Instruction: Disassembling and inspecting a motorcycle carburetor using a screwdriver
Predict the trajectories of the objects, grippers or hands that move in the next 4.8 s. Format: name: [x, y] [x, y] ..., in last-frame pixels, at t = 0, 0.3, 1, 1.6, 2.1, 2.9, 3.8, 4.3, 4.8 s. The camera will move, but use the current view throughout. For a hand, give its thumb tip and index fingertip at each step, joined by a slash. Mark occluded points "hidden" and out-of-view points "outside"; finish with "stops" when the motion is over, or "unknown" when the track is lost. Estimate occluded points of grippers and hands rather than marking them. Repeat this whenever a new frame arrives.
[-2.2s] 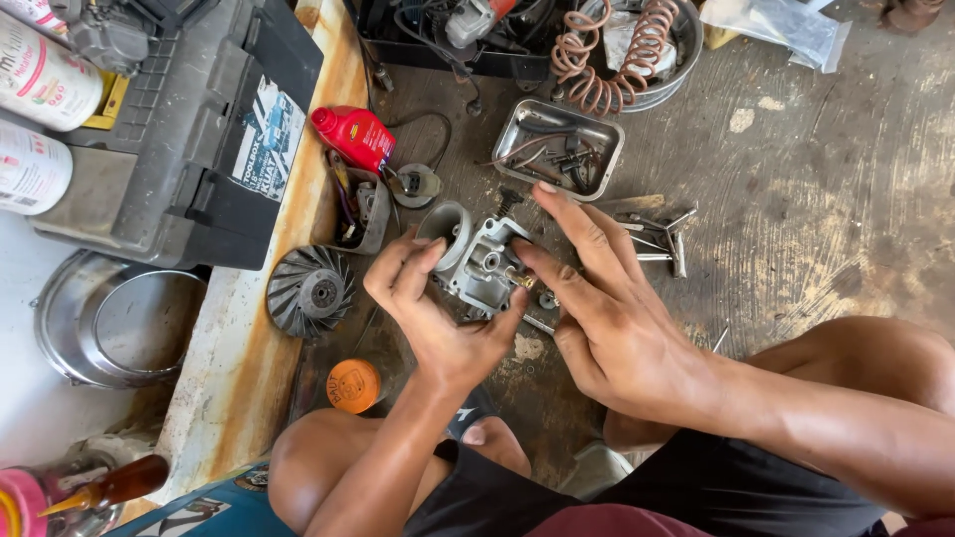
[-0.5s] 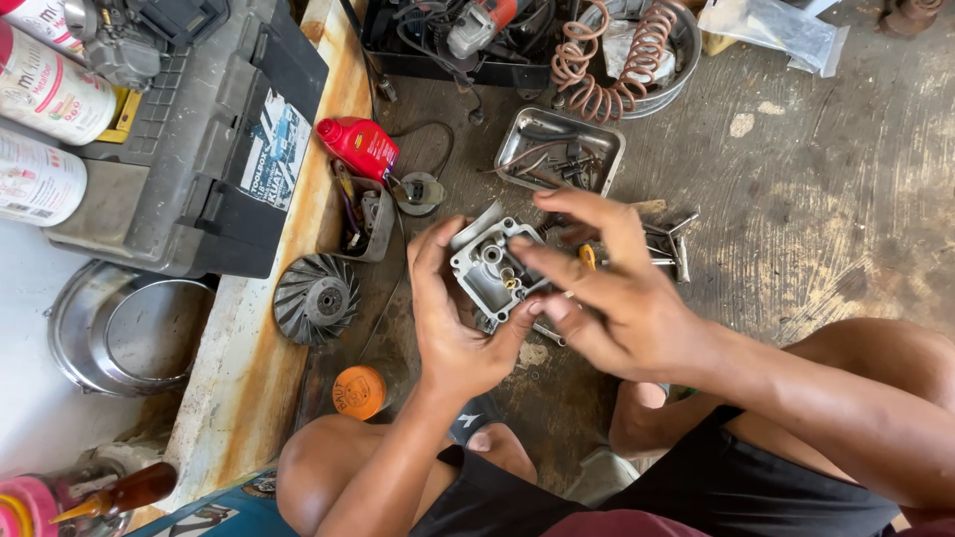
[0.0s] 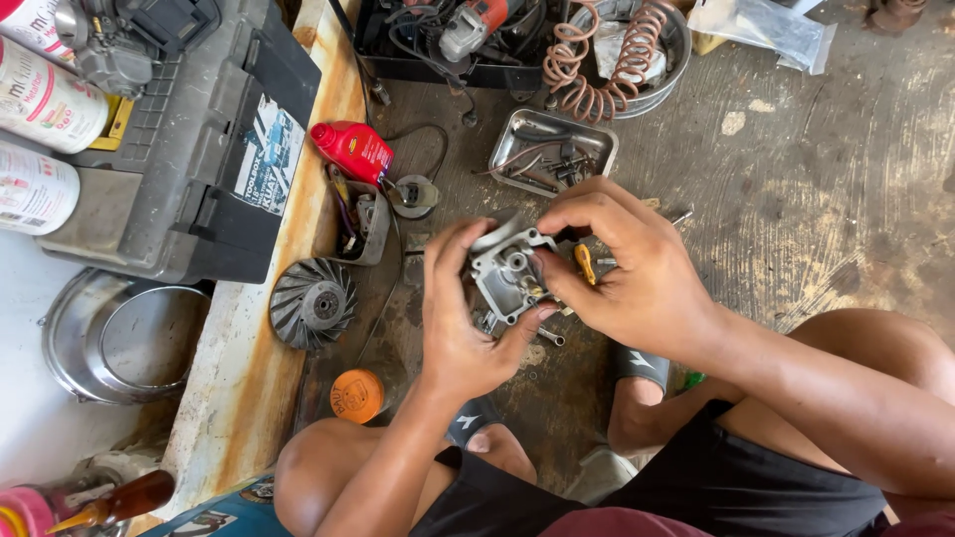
grey metal carburetor body: [512, 270] [516, 268] [517, 269] [520, 267] [527, 273] [534, 270] [524, 268] [530, 263] [535, 258]
left hand: [550, 304]/[481, 222] [552, 300]/[485, 220] [545, 307]/[481, 209] [515, 289]/[499, 217] [503, 270]/[510, 224] [460, 256]/[474, 236] [493, 264]/[497, 239] [440, 250]/[432, 198] [548, 300]/[521, 260]
right hand: [547, 263]/[548, 227] [549, 249]/[550, 225] [552, 266]/[534, 217] [556, 253]/[543, 219] [553, 246]/[544, 225] [567, 238]/[551, 223] [548, 241]/[542, 223] [563, 233]/[549, 217] [566, 232]/[548, 210]

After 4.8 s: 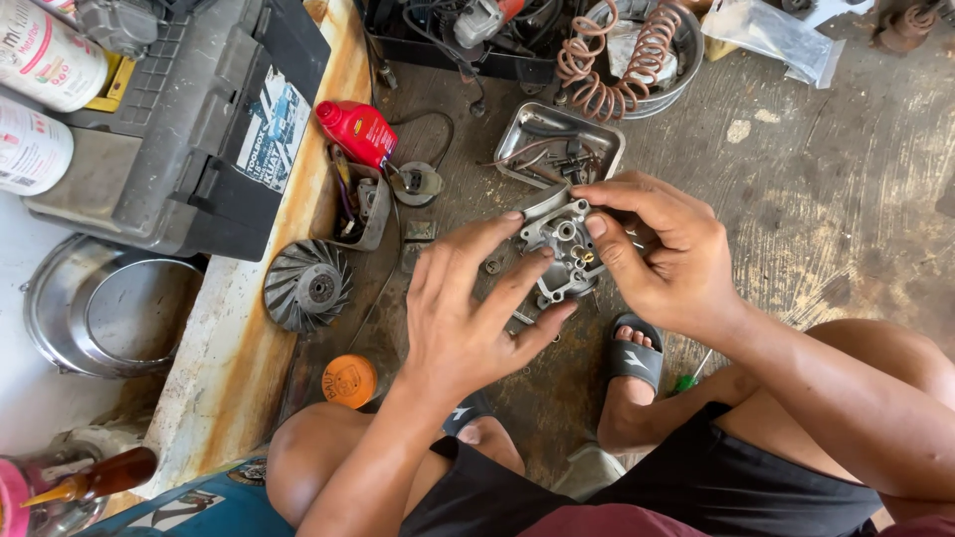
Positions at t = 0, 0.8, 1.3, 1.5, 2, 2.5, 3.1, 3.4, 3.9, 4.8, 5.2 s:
grey metal carburetor body: [560, 248] [566, 267] [567, 259] [571, 256] [563, 262] [571, 270] [572, 258] [566, 261] [560, 265] [478, 231] [486, 250]
large yellow screwdriver with blue end cap: hidden hidden hidden hidden hidden hidden hidden hidden hidden [584, 244] [602, 202]
left hand: [568, 292]/[546, 248] [515, 293]/[496, 288] [509, 292]/[527, 285] [544, 314]/[537, 296] [580, 308]/[564, 283] [583, 362]/[536, 312] [593, 327]/[541, 300] [590, 320]/[563, 289] [581, 313]/[575, 289] [500, 258]/[442, 205] [502, 281]/[456, 230]
right hand: [594, 223]/[578, 198] [593, 241]/[569, 217] [597, 235]/[576, 210] [598, 231]/[579, 208] [593, 238]/[573, 212] [592, 237]/[568, 215] [597, 227]/[577, 205] [592, 230]/[572, 207] [584, 231]/[565, 210] [589, 261]/[602, 267] [578, 224]/[588, 227]

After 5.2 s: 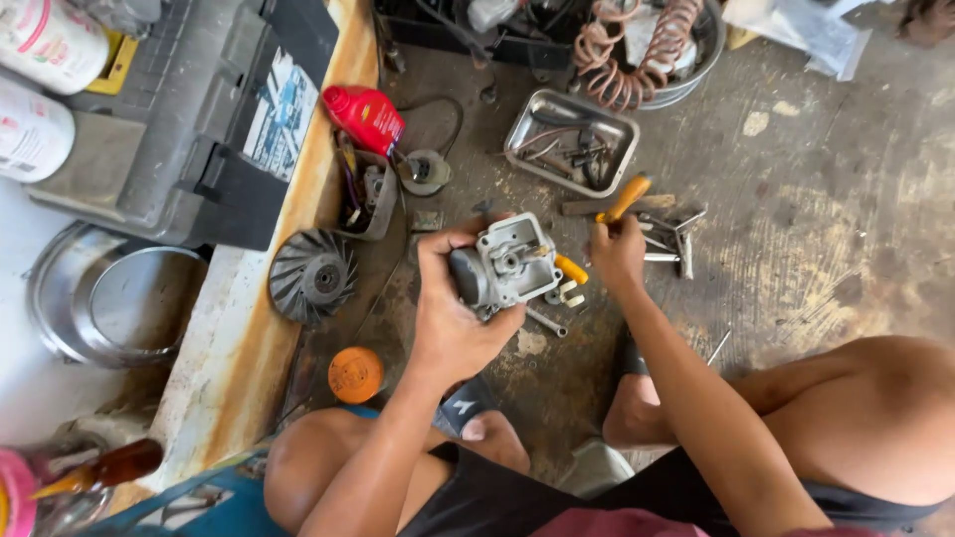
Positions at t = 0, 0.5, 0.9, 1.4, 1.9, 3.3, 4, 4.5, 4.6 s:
large yellow screwdriver with blue end cap: [619, 206] [723, 303] [698, 327] [691, 355] [682, 363] [657, 391] [658, 385] [664, 378] [662, 375]
left hand: [520, 297]/[473, 245] [511, 302]/[475, 222] [519, 303]/[481, 229] [521, 302]/[487, 232] stops
right hand: [594, 228]/[604, 230] [657, 293]/[656, 276] [610, 298]/[620, 290] [606, 311]/[625, 309] [595, 317]/[615, 312] [562, 334]/[590, 337] [570, 320]/[589, 332] [575, 319]/[595, 337] [574, 313]/[595, 335]

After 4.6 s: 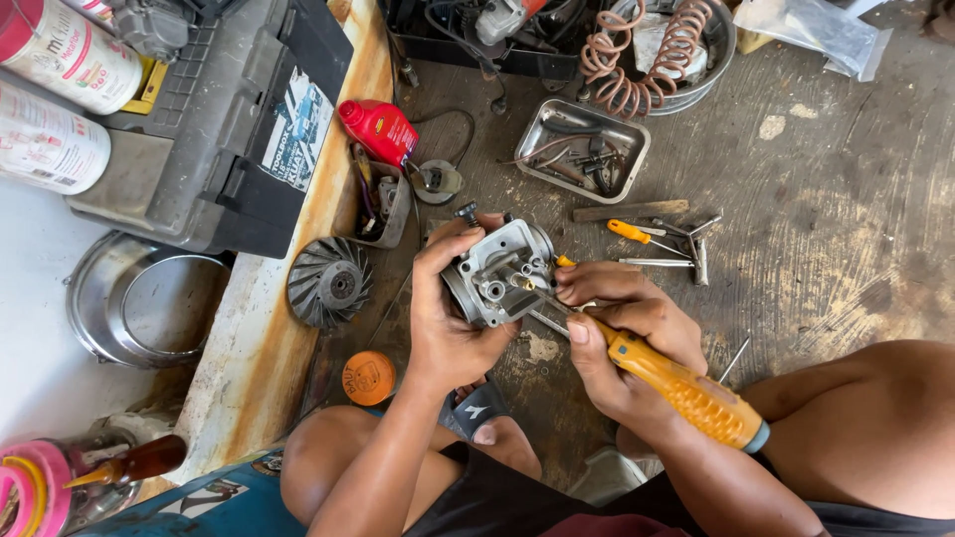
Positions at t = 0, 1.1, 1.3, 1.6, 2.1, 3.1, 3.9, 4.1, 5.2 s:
large yellow screwdriver with blue end cap: [654, 370] [649, 387] [655, 384] [640, 383] [630, 392] [597, 391] [639, 389] [631, 377] [699, 374]
left hand: [526, 290]/[481, 238] [518, 320]/[487, 230] [517, 322]/[488, 229] [518, 319]/[489, 226] [515, 320]/[489, 227] [532, 304]/[493, 221] [534, 301]/[491, 216] [535, 301]/[493, 219] [518, 312]/[488, 222]
right hand: [567, 311]/[589, 332] [556, 330]/[594, 341] [564, 340]/[601, 342] [550, 335]/[586, 337] [546, 339]/[580, 335] [540, 320]/[556, 319] [568, 317]/[582, 320] [564, 305]/[580, 308] [625, 327]/[644, 312]

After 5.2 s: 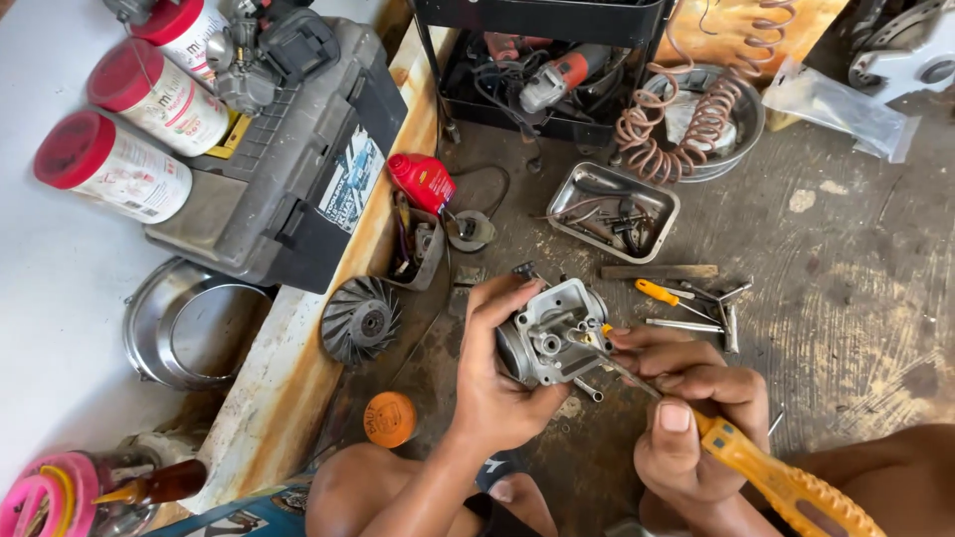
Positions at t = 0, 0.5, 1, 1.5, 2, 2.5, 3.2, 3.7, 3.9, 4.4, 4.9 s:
grey metal carburetor body: [549, 333] [553, 342] [554, 347] [562, 351] [541, 330] [547, 332] [530, 326] stops
large yellow screwdriver with blue end cap: [748, 461] [745, 477] [751, 495] [759, 494] [760, 482] [734, 486] [723, 464] [705, 414] [699, 429] [701, 427] [731, 425]
left hand: [560, 376]/[537, 289] [558, 378]/[539, 300] [552, 376]/[537, 309] [553, 378]/[547, 314] [528, 363]/[533, 299] [536, 365]/[551, 314] [518, 360]/[536, 290] [514, 358]/[547, 290] [513, 361]/[552, 291] [519, 357]/[550, 291] [521, 335]/[553, 304]
right hand: [670, 404]/[689, 389] [657, 416]/[677, 402] [663, 435]/[676, 420] [674, 433]/[686, 422] [672, 419]/[689, 407] [639, 427]/[658, 410] [633, 408]/[651, 392] [617, 393]/[633, 375] [605, 391]/[627, 376] [604, 391]/[625, 373] [625, 376]/[649, 363]

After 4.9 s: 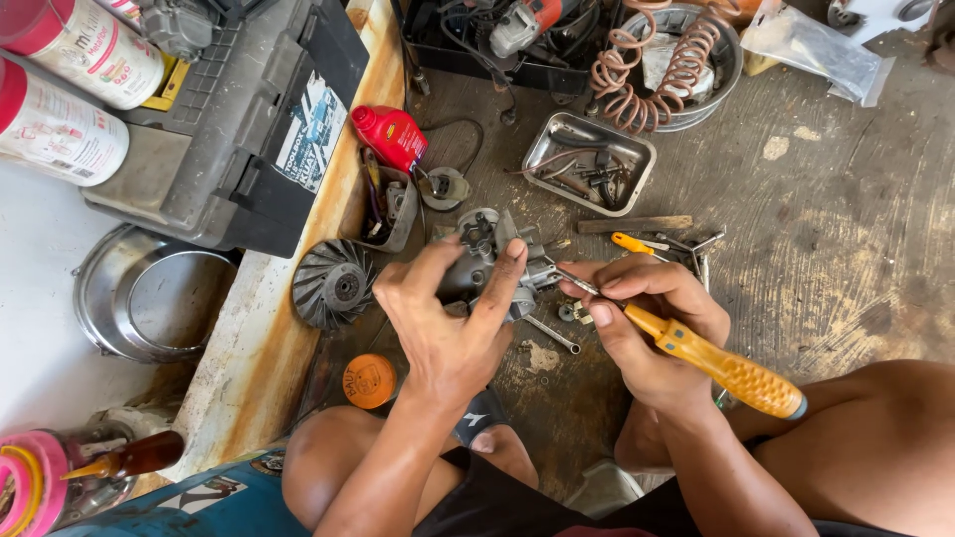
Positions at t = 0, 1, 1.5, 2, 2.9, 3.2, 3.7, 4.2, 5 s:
grey metal carburetor body: [492, 268] [512, 276] [511, 286] [514, 287] stops
large yellow screwdriver with blue end cap: [695, 351] [688, 365] [686, 373] [689, 372] [693, 378] [673, 383] [658, 388] [649, 358] [723, 342]
left hand: [489, 278]/[520, 241] [543, 299]/[482, 232] [543, 310]/[478, 246] [543, 313]/[481, 247] [547, 315]/[482, 250] [547, 315]/[485, 250] [546, 318]/[484, 251] [544, 306]/[501, 265] [550, 313]/[499, 249]
right hand: [593, 311]/[616, 296] [583, 313]/[608, 294] [568, 315]/[598, 304] [581, 308]/[609, 303] [584, 309]/[617, 309] [579, 309]/[612, 306] [574, 315]/[600, 314] [581, 283]/[563, 260] [641, 258]/[603, 238]

